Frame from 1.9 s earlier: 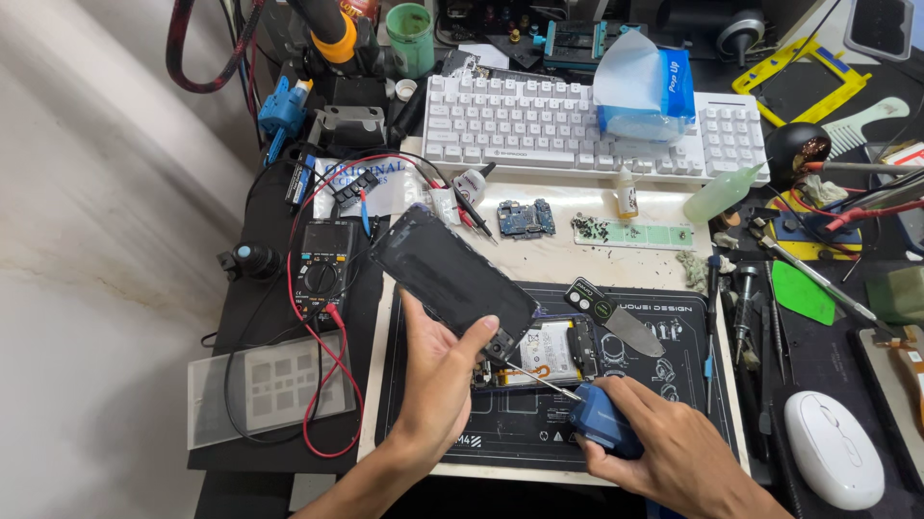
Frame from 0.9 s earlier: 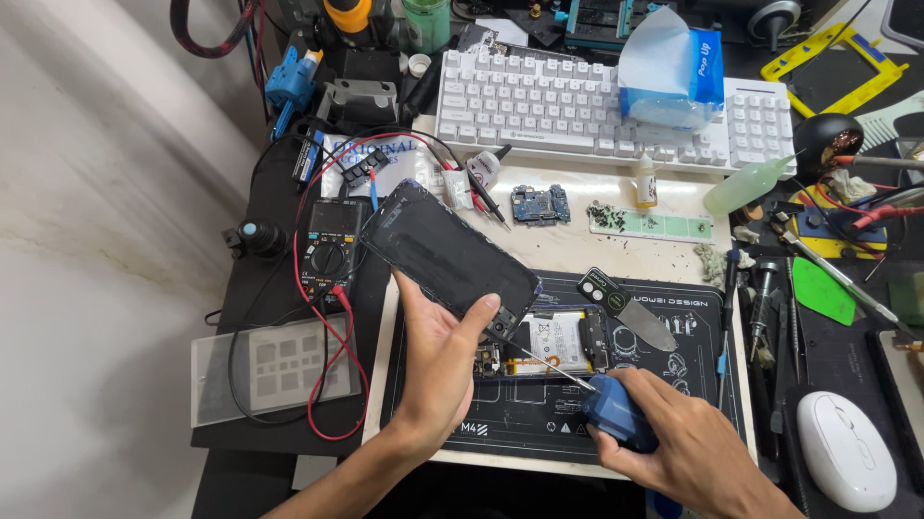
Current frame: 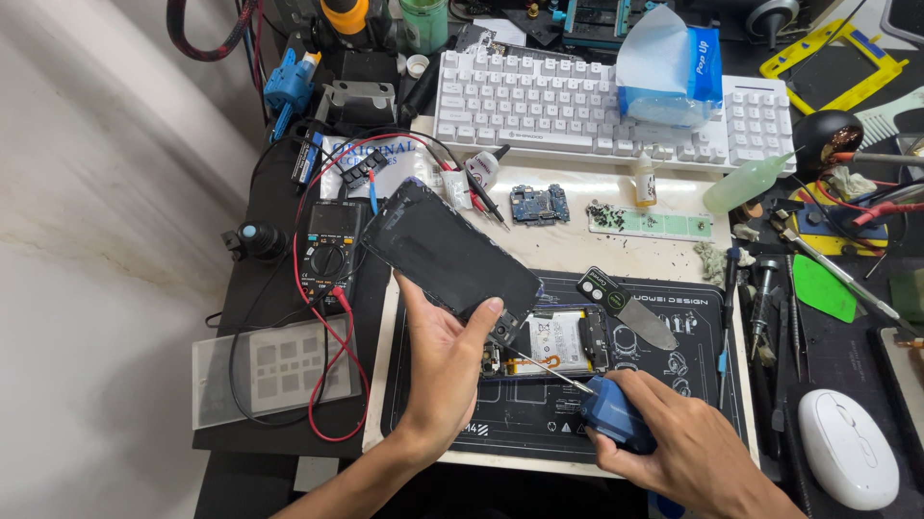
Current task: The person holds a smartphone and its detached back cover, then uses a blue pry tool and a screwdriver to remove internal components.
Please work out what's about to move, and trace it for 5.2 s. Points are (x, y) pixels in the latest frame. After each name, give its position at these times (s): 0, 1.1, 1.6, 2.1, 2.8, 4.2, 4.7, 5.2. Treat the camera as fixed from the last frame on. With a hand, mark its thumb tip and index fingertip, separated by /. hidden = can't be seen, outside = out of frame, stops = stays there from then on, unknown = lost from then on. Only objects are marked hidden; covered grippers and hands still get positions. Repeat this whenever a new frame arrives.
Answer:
black phone back cover: (452, 259) (470, 366) (464, 364) (473, 371) (479, 368) (483, 361) stops
blue electric rotary tool with metal shaft: (615, 414) (675, 388) (648, 384) (645, 388) (639, 397) stops
left hand: (498, 304)/(404, 241) (504, 311)/(511, 303) (507, 313)/(512, 300) (517, 321)/(521, 307) (519, 315)/(526, 305) (520, 305)/(526, 298) stops
right hand: (595, 438)/(604, 379) (648, 418)/(649, 361) (624, 413)/(637, 351) (624, 419)/(633, 354) (620, 426)/(625, 357) (617, 432)/(618, 361) (619, 428)/(621, 359) (612, 431)/(619, 359)

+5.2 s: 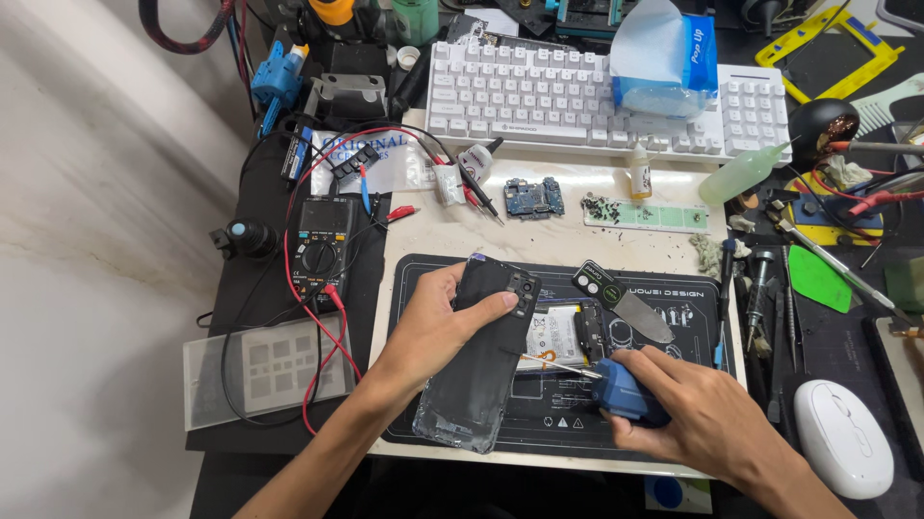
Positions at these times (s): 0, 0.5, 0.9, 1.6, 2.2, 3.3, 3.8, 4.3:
left hand: (514, 299)/(517, 294) (508, 296)/(511, 293) (507, 296)/(511, 292) (503, 292)/(506, 286) (502, 290)/(507, 283) (504, 289)/(508, 282) (496, 283)/(501, 277) (495, 282)/(501, 275)

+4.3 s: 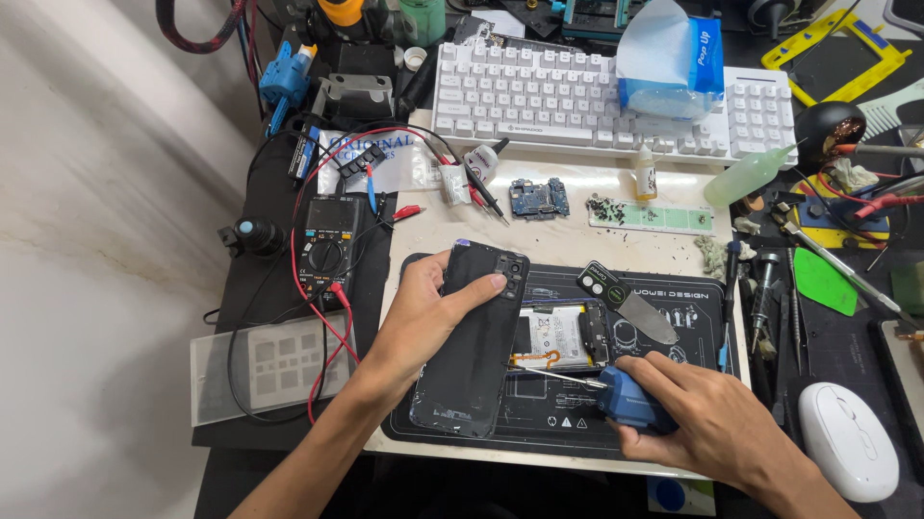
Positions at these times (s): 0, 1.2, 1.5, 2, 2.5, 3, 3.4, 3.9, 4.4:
black phone back cover: (469, 340) (469, 339) (468, 339) (468, 338) (468, 338) (468, 336) (498, 301) stops
blue electric rotary tool with metal shaft: (635, 399) (634, 400) (632, 402) (633, 403) (633, 403) (632, 403) (654, 365) (660, 363) (653, 372)
left hand: (501, 282)/(506, 275) (499, 278)/(504, 273) (498, 278)/(503, 271) (498, 277)/(503, 271) (500, 278)/(505, 269) (495, 277)/(500, 271) (504, 302)/(497, 253) (503, 298)/(514, 282) (508, 303)/(521, 286)
right hand: (613, 433)/(619, 359) (616, 434)/(620, 360) (615, 440)/(617, 363) (617, 442)/(617, 364) (615, 440)/(619, 363) (615, 438)/(614, 365) (627, 388)/(647, 325) (630, 387)/(649, 326) (628, 398)/(647, 337)

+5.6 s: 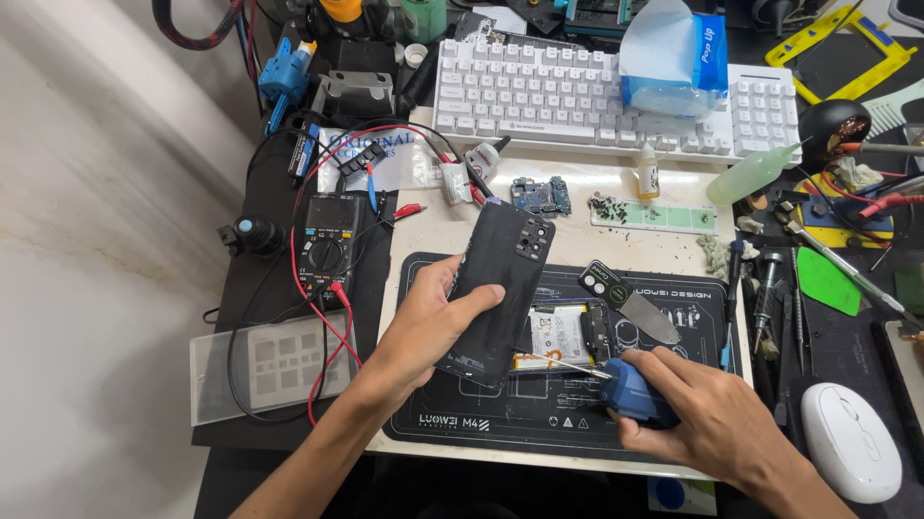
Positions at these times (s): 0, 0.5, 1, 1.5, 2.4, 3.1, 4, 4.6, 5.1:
black phone back cover: (494, 293) (497, 299) (498, 293) (491, 288) (488, 283) (479, 275) (472, 249) stops
blue electric rotary tool with metal shaft: (638, 392) (638, 393) (629, 404) (625, 407) (626, 405) (630, 398) (652, 369) (643, 380) (646, 377)
left hand: (500, 290)/(512, 274) (507, 292)/(518, 283) (504, 289)/(514, 272) (498, 281)/(511, 261) (496, 277)/(508, 256) (484, 270)/(490, 248) (510, 301)/(474, 256) (509, 304)/(449, 252) (509, 301)/(461, 251)
right hand: (620, 422)/(623, 353) (619, 422)/(624, 353) (609, 437)/(616, 361) (604, 440)/(610, 363) (600, 437)/(609, 366) (605, 426)/(616, 359) (627, 390)/(649, 337) (611, 403)/(633, 343) (614, 399)/(638, 337)

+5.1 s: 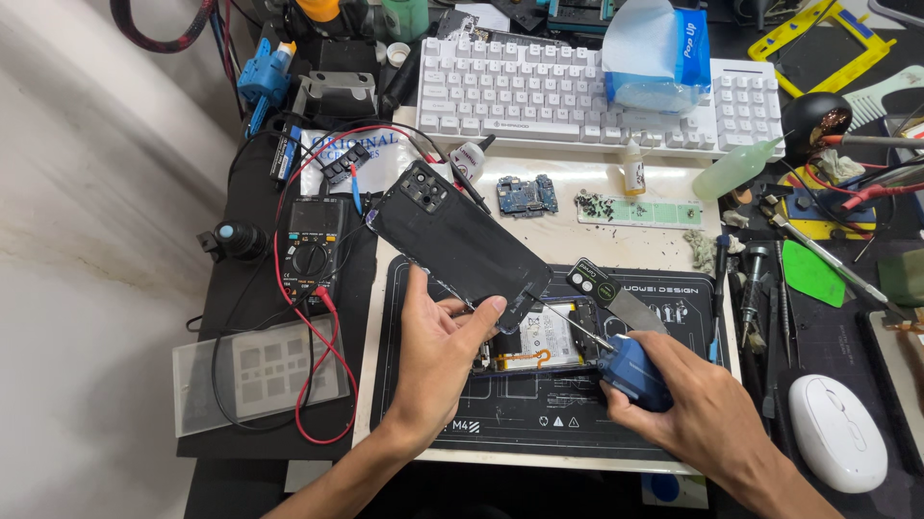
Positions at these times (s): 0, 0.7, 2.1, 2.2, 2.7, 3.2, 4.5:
black phone back cover: (459, 247) (459, 245) (455, 243) (458, 245) (463, 245) (454, 226) (420, 316)
blue electric rotary tool with metal shaft: (637, 373) (638, 376) (620, 395) (624, 390) (621, 392) (638, 382) (654, 417)
left hand: (498, 301)/(450, 252) (499, 297)/(458, 254) (497, 295)/(453, 241) (497, 295)/(451, 239) (502, 297)/(451, 250) (483, 284)/(451, 220) (518, 419)/(527, 403)
right hand: (605, 397)/(628, 334) (607, 401)/(628, 339) (599, 419)/(608, 352) (597, 415)/(614, 351) (594, 417)/(611, 354) (616, 410)/(628, 343) (654, 456)/(635, 380)

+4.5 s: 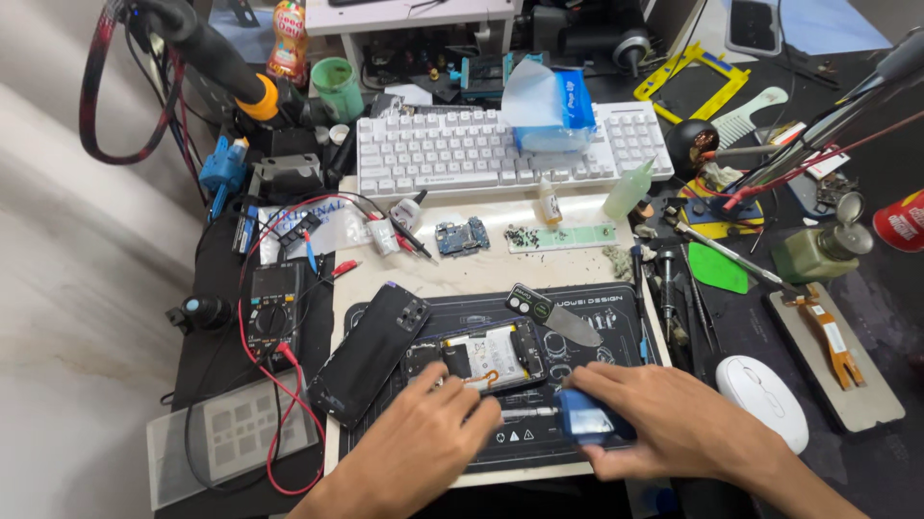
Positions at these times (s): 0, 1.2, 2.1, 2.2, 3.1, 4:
blue electric rotary tool with metal shaft: (596, 417) (645, 462) (652, 468) (657, 476) (721, 318) (702, 341)
left hand: (473, 437)/(478, 420) (477, 498)/(471, 477) (485, 494)/(482, 481) (482, 502)/(483, 486) (547, 311)/(540, 287) (563, 311)/(561, 298)
right hand: (599, 452)/(577, 385) (652, 504)/(619, 426) (669, 504)/(624, 432) (681, 502)/(630, 432) (687, 356)/(702, 318) (674, 384)/(678, 339)

